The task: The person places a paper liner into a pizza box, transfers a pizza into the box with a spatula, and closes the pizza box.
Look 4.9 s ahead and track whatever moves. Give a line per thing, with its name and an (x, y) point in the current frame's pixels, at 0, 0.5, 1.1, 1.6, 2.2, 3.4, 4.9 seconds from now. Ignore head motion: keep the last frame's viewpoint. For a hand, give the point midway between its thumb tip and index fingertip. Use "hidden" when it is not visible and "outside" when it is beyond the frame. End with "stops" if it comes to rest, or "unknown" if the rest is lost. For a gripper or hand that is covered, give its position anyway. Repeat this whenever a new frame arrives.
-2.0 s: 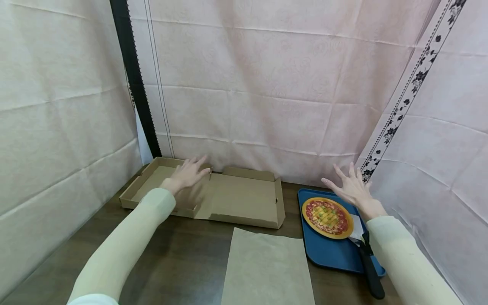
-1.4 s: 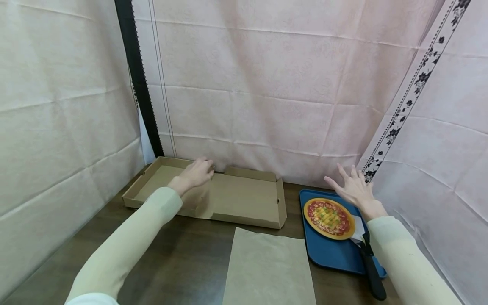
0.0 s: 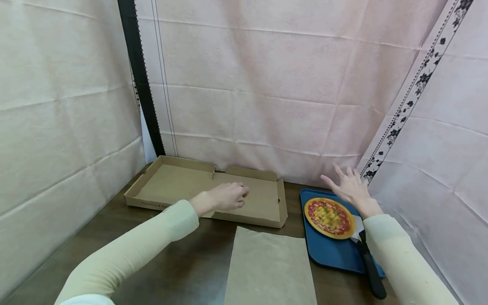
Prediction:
brown paper liner sheet: (271, 270) (271, 270) (271, 270) (271, 272) (271, 271) (263, 251) (254, 229)
left hand: (242, 201) (244, 222) (245, 240) (247, 242) (250, 239) (243, 211) (230, 199)

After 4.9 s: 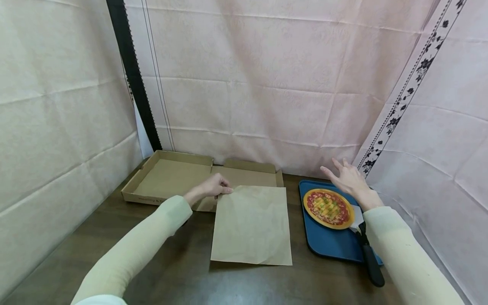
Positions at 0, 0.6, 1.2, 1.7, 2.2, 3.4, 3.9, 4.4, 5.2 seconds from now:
brown paper liner sheet: (252, 224) (246, 211) (239, 201) (235, 196) (230, 192) (221, 182) (214, 179) (211, 177) (203, 175)
left hand: (227, 193) (223, 185) (212, 178) (205, 175) (200, 174) (188, 169) (181, 169) (177, 169) (168, 169)

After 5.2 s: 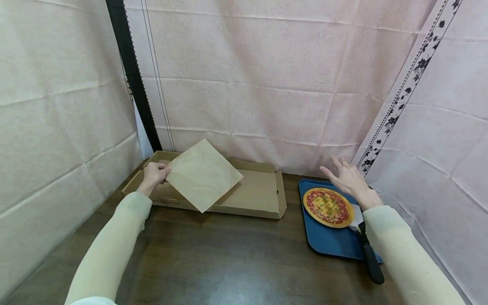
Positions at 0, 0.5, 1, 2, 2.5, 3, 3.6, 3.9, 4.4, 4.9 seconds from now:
brown paper liner sheet: (204, 175) (198, 173) (194, 169) (184, 165) (178, 164) (175, 165) (173, 168) (173, 170) (175, 172) (177, 177)
left hand: (168, 169) (163, 169) (159, 168) (146, 170) (141, 170) (139, 172) (137, 173) (137, 174) (140, 176) (143, 180)

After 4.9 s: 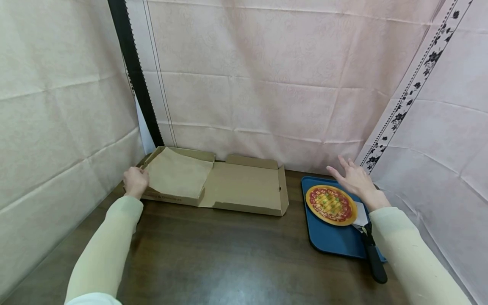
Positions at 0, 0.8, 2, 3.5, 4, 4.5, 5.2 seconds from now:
left hand: (144, 176) (141, 178) (163, 190) (195, 165) (233, 172) (263, 192) (293, 215)
right hand: (332, 162) (332, 163) (330, 166) (341, 171) (342, 167) (341, 166) (338, 165)

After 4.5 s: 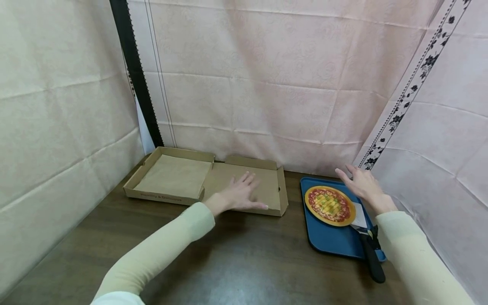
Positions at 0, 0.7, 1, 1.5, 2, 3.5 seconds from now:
left hand: (263, 192) (292, 215) (300, 219) (308, 225) unknown
right hand: (340, 167) (337, 166) (337, 165) (337, 166) (335, 166) (361, 240)

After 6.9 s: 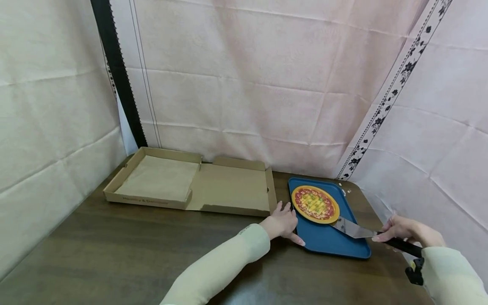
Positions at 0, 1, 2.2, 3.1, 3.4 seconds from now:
metal spatula with black handle: (376, 236) (372, 232) (366, 232) (361, 229) (358, 228)
right hand: (377, 242) (368, 235) (357, 234) (350, 230) (349, 230)

